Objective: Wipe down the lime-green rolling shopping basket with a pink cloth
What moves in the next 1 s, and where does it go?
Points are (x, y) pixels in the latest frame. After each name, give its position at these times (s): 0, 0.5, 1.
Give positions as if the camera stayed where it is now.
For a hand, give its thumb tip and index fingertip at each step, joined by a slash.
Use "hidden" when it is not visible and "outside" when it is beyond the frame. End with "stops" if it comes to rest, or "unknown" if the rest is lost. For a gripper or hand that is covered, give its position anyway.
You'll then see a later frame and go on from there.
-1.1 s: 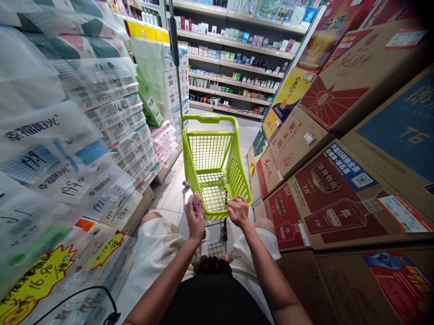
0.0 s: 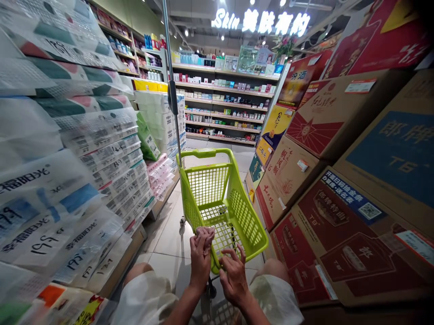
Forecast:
pink cloth: (205, 236) (209, 226) (205, 214)
left hand: (205, 238)/(210, 229) (208, 231)/(214, 222) (205, 220)/(210, 210)
right hand: (222, 269)/(217, 268) (231, 255)/(229, 264) (215, 241)/(218, 243)

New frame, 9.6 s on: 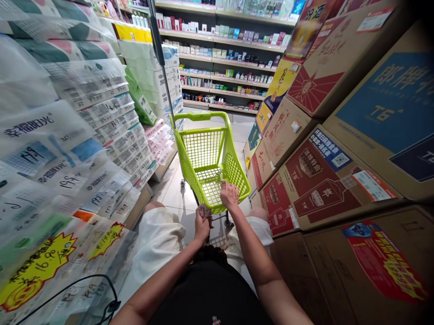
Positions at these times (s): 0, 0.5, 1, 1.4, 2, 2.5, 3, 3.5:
lime-green rolling shopping basket: (210, 164) (211, 166) (208, 163) (210, 165) (209, 172) (209, 173) (205, 174) (200, 174)
pink cloth: (204, 213) (203, 191) (185, 153) (187, 156) (181, 146) (175, 132) (182, 129) (214, 129)
left hand: (209, 215)/(205, 211) (203, 199)/(202, 192) (188, 158)/(185, 154) (186, 162)/(185, 157) (179, 149)/(180, 145) (180, 136)/(183, 131) (188, 131)/(191, 129) (217, 134)/(223, 131)
right hand: (224, 182)/(219, 184) (228, 181)/(220, 182) (201, 183)/(203, 181) (197, 197)/(194, 182) (206, 148)/(207, 141) (228, 146)/(232, 133) (226, 148)/(231, 134) (222, 148)/(227, 134)

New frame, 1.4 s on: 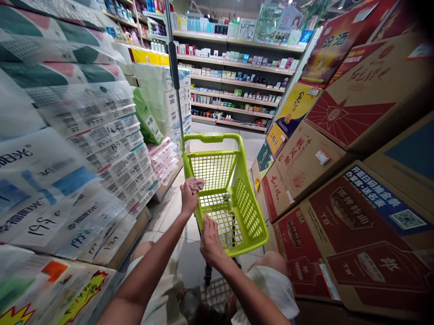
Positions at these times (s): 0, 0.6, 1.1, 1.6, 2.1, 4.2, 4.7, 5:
lime-green rolling shopping basket: (221, 197) (219, 206) (219, 206) (214, 206) (208, 206) (199, 203) stops
pink cloth: (195, 185) (189, 173) (183, 156) (190, 152) (226, 154) hidden (216, 183) (214, 174)
left hand: (193, 192)/(192, 186) (186, 177)/(187, 172) (187, 161)/(192, 155) (196, 155)/(200, 152) (228, 159)/(236, 155) unknown
right hand: (204, 240)/(201, 218) (217, 176)/(218, 167) (241, 173)/(246, 158) (239, 175)/(245, 160) (235, 176)/(240, 160) (227, 163)/(226, 156) stops

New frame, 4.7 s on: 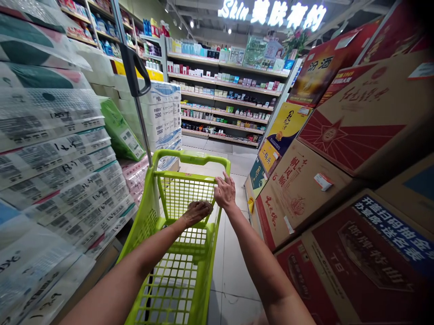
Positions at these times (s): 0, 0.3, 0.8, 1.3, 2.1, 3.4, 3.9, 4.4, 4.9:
lime-green rolling shopping basket: (179, 244) (178, 241) (179, 243) (179, 244) (179, 242) (199, 235) (210, 227) (216, 241) (215, 229)
pink cloth: (205, 208) (202, 197) (182, 201) (164, 202) (172, 169) (160, 218) (172, 198) (160, 201) (147, 205)
left hand: (207, 209)/(212, 209) (199, 202)/(204, 202) (180, 206)/(189, 204) (169, 203)/(164, 196) (178, 176)/(179, 166) (159, 226)/(157, 214) (181, 207)/(171, 193) unknown
right hand: (216, 187)/(215, 178) (217, 187)/(215, 178) (217, 187)/(215, 178) (217, 187)/(215, 179) (216, 187)/(214, 179) (159, 287)/(166, 260) (201, 304)/(192, 274) (249, 317)/(231, 293) (226, 275)/(227, 265)

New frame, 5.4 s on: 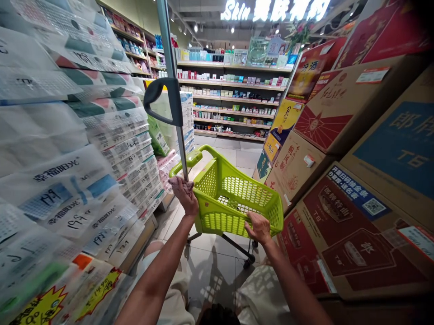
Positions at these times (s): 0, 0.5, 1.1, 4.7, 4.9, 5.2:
lime-green rolling shopping basket: (229, 195) (230, 196) (228, 200) hidden (229, 198) (239, 212)
pink cloth: (178, 183) (192, 182) (170, 183) hidden (185, 194) (197, 220)
left hand: (190, 187)/(180, 179) (198, 185)/(195, 179) (175, 182)/(170, 176) unknown
right hand: (247, 222)/(246, 219) (249, 217)/(248, 216) (229, 214)/(230, 217) unknown

